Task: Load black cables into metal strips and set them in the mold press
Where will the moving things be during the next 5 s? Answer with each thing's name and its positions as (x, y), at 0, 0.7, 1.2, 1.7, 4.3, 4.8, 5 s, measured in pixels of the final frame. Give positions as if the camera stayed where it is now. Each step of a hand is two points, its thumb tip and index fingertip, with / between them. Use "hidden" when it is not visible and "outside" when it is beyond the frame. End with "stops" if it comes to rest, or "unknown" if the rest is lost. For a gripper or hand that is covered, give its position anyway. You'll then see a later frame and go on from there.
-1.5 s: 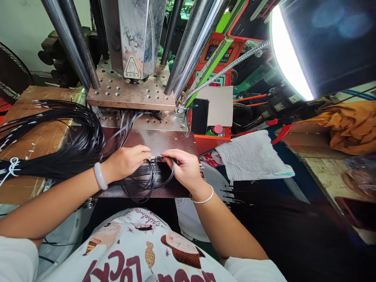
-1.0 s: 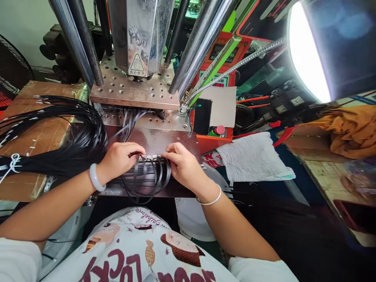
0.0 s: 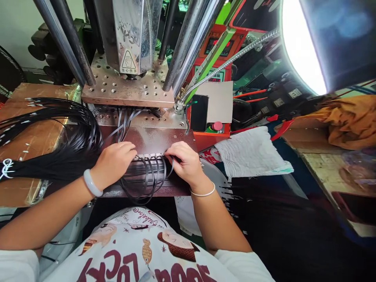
slotted metal strip: (150, 157) (150, 157) (150, 157) (150, 157) (127, 104) stops
slotted metal strip: hidden hidden (125, 99) (136, 100) (151, 125) stops
small bunch of black cables: (144, 179) (142, 180) (144, 182) (144, 182) (122, 135) (121, 129) (121, 129)
small bunch of black cables: (123, 124) (123, 124) (123, 124) (134, 129) hidden hidden hidden
left hand: (136, 155)/(139, 154) (132, 155)/(136, 159) (107, 123)/(114, 110) unknown
right hand: (169, 154)/(164, 158) (163, 158)/(162, 159) (170, 128)/(165, 123) (145, 92)/(145, 96) (144, 106)/(140, 98) (195, 194)/(198, 195) (175, 192)/(172, 193)

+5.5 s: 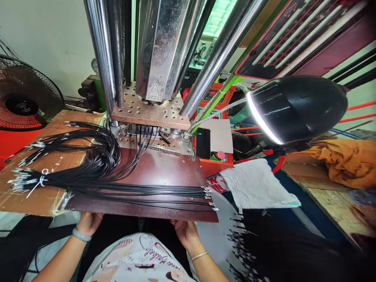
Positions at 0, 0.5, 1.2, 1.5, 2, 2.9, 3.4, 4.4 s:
slotted metal strip: (163, 151) (163, 151) (166, 152) (169, 176) stops
small bunch of black cables: (153, 190) (153, 190) (153, 190) (169, 186) (169, 187) (154, 179) (145, 154) (162, 195)
left hand: (100, 199)/(97, 193) (101, 195)/(108, 192) (144, 190)/(146, 179) (145, 185)/(141, 185) (140, 186)/(136, 187) (180, 169)/(183, 174) (170, 151)/(167, 151) (158, 170)/(165, 174)
right hand: (187, 214)/(181, 212) (189, 210)/(179, 213) (180, 157)/(178, 155) (200, 179)/(198, 171) (203, 193)/(202, 187) (168, 161)/(165, 153) (161, 166)/(161, 156) (170, 176)/(164, 177)

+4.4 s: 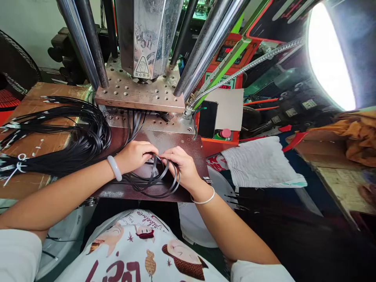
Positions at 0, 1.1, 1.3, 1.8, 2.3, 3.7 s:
left hand: (150, 152)/(157, 156) (140, 148)/(147, 152) (143, 151)/(153, 154) (143, 155)/(152, 159) (151, 160)/(153, 165) (135, 151)/(142, 143)
right hand: (163, 159)/(156, 159) (169, 160)/(167, 160) (172, 160)/(169, 163) (170, 161)/(163, 164) (167, 164)/(161, 165) (180, 157)/(180, 154)

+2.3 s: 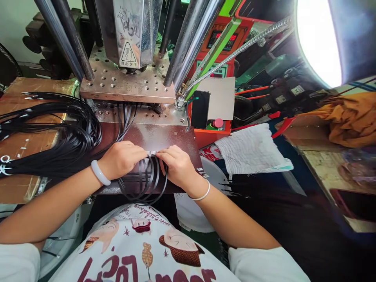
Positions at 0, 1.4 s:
left hand: (142, 154)/(145, 159) (126, 146)/(133, 137)
right hand: (160, 157)/(154, 159) (172, 149)/(172, 147)

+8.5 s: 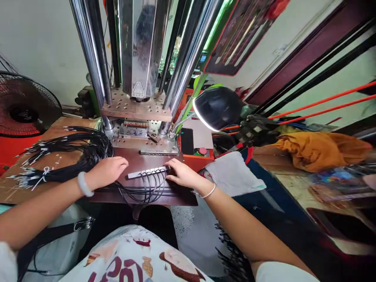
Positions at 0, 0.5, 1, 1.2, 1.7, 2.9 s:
slotted metal strip: (148, 172) (139, 129) (139, 132) (137, 132) (133, 132) hidden
small bunch of black cables: (144, 190) (130, 152) (132, 155) (131, 154) (131, 150) (131, 150)
left hand: (127, 170)/(126, 173) (128, 124)/(133, 121) unknown
right hand: (169, 174)/(165, 167) (156, 124)/(152, 124) (151, 130)/(146, 127) (147, 133)/(146, 129) (179, 208)/(177, 214) (160, 200)/(153, 194)

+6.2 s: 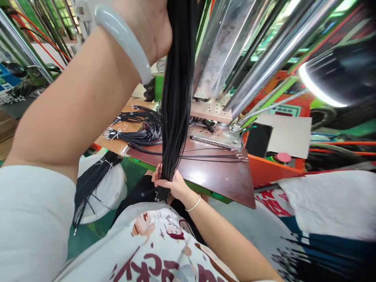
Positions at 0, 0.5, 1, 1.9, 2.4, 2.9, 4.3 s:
thick bundle of black cables: (177, 98) (181, 165) (164, 147) (176, 146) (187, 149) (193, 145) (186, 141)

